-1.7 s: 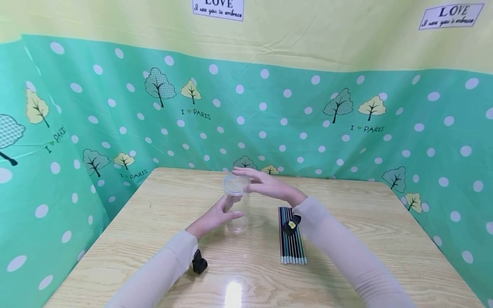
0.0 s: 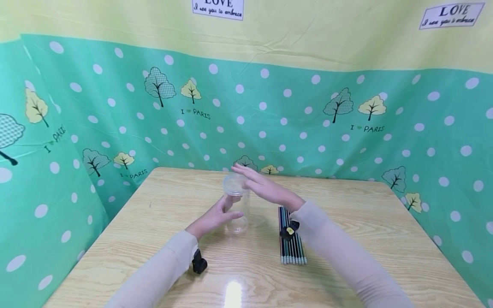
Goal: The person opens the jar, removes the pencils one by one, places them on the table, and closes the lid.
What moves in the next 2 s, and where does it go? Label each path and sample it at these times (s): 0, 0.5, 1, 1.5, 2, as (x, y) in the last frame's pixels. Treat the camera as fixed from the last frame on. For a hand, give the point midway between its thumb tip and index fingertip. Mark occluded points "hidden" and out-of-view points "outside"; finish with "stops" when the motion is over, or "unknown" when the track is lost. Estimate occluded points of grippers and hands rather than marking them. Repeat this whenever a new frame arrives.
right hand: (233, 176) (234, 182) (234, 183) (234, 184) (241, 185)

